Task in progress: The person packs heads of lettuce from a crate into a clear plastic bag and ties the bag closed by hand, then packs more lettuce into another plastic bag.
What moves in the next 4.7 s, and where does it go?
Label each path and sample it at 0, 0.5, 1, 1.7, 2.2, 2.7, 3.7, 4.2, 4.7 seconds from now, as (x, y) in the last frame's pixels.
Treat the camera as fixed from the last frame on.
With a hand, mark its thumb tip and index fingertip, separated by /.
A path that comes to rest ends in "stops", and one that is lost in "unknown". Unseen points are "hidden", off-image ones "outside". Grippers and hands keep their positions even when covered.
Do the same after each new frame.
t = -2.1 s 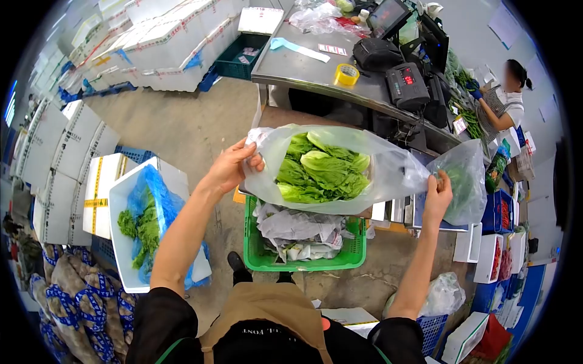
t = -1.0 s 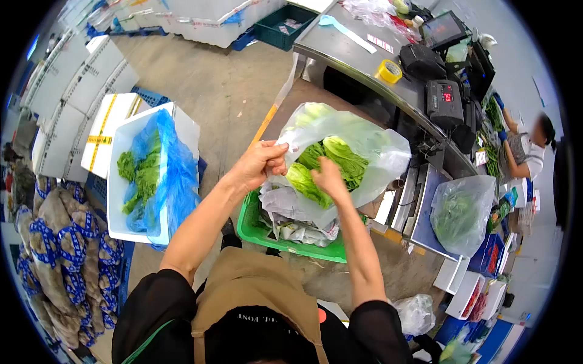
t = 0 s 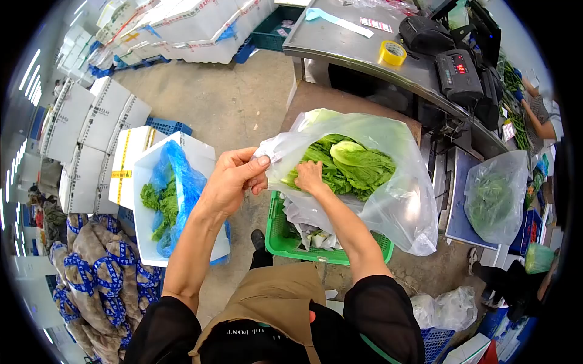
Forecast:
clear plastic bag: (353, 171) (369, 169) (359, 165) stops
head of lettuce: (149, 196) (149, 196) (149, 196) (148, 189) (143, 189) (134, 210) (156, 209) (162, 206) (130, 197)
head of lettuce: hidden hidden hidden hidden (154, 189) (154, 189) (173, 194) (151, 193) (118, 210)
left hand: (265, 155)/(267, 166) (266, 152)/(273, 154) (206, 187)/(207, 177) (150, 196)/(145, 194) (147, 197)/(139, 192) (127, 218)/(131, 217) (174, 189)/(175, 178) (138, 197)/(134, 189) (107, 187)/(110, 182)
right hand: (298, 178)/(299, 168) (296, 172)/(297, 155) (290, 189)/(290, 180) (190, 221)/(192, 215) (150, 218)/(152, 216) (146, 204)/(159, 205) (151, 208)/(169, 191) (161, 193)/(171, 187) (132, 170)/(125, 174)

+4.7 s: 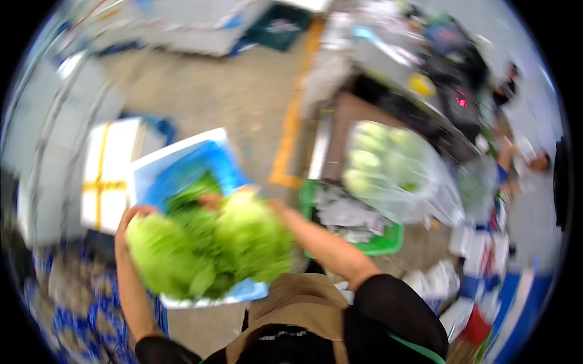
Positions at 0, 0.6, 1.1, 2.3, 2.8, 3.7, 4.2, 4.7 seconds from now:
clear plastic bag: (396, 173) (396, 173) (401, 164) (382, 173) (427, 166) (434, 152) (439, 151) (432, 154)
head of lettuce: (255, 235) (459, 261) (466, 244) (462, 174) (467, 161) (473, 146) (456, 144) (459, 141)
head of lettuce: (170, 255) (436, 238) (404, 209) (394, 180) (401, 184) stops
left hand: (146, 219)/(151, 210) (459, 203)/(453, 196) (426, 133)/(423, 144) (410, 190)/(424, 173) (413, 175)/(425, 161) (445, 150)/(445, 147) (440, 146)/(439, 144) (440, 141)/(439, 139)
right hand: (249, 188)/(210, 194) (409, 234)/(386, 230) (431, 234)/(417, 222) (429, 194)/(418, 203) (487, 168)/(494, 170) (482, 156)/(491, 153) (481, 162)/(491, 158) (470, 170)/(474, 168)

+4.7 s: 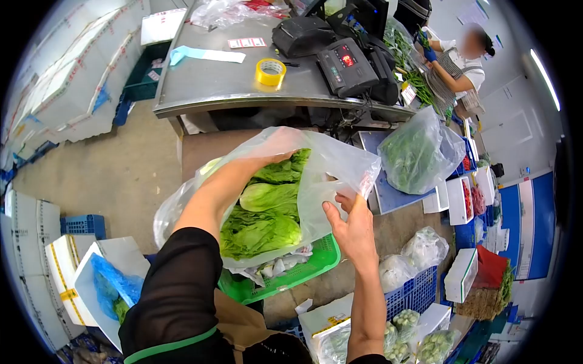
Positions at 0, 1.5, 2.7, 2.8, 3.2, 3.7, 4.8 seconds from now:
clear plastic bag: (273, 189) (207, 226) (293, 224) (290, 228) (282, 216) (285, 212) (227, 223)
head of lettuce: hidden (144, 313) (179, 297) (255, 253) (289, 173) (291, 172) (286, 165)
left hand: (301, 148)/(301, 144) (137, 314)/(131, 294) (189, 354)/(182, 285) (273, 277)/(274, 235) (317, 189)/(313, 174) (305, 188)/(317, 160) (134, 303)/(134, 302)
right hand: (328, 207)/(347, 190) (199, 333)/(193, 318) (368, 218)/(365, 208) (369, 220)/(366, 209) (373, 222)/(368, 215) (375, 206)/(373, 206) (313, 228)/(337, 218)

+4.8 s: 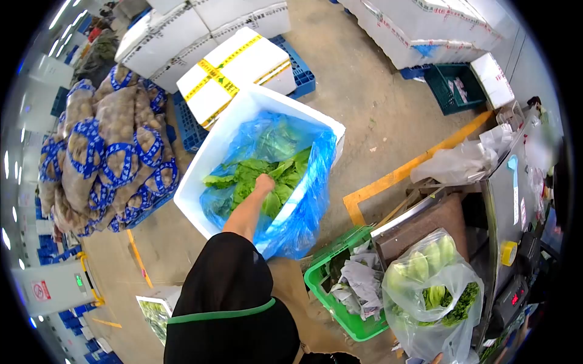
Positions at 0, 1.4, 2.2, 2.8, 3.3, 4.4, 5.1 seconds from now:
clear plastic bag: (433, 296) (438, 308) (450, 336) (442, 311) hidden (429, 297) (430, 299)
head of lettuce: (260, 187) (260, 169) (441, 325) (451, 312) stops
head of lettuce: hidden hidden hidden hidden (252, 196) (250, 199) (228, 181)
left hand: (272, 180)/(271, 178) (245, 153)/(253, 142) (432, 340)/(438, 338) (436, 349)/(441, 347) unknown
right hand: (442, 353)/(442, 358) (439, 348)/outside outside outside/(454, 363) unknown

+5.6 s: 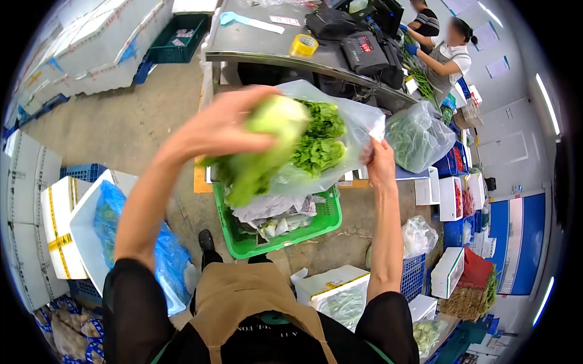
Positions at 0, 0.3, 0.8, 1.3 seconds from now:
clear plastic bag: (319, 141) (313, 134) (324, 132) (321, 128)
head of lettuce: (258, 146) (323, 153) (326, 156) (327, 147)
left hand: (264, 146)/(270, 99) (350, 166)/(349, 157) (344, 173)/(349, 161) (341, 169)/(346, 160)
right hand: (373, 136)/(369, 135) (381, 144)/(375, 142) (385, 139)/(379, 135) (385, 126)/(380, 124)

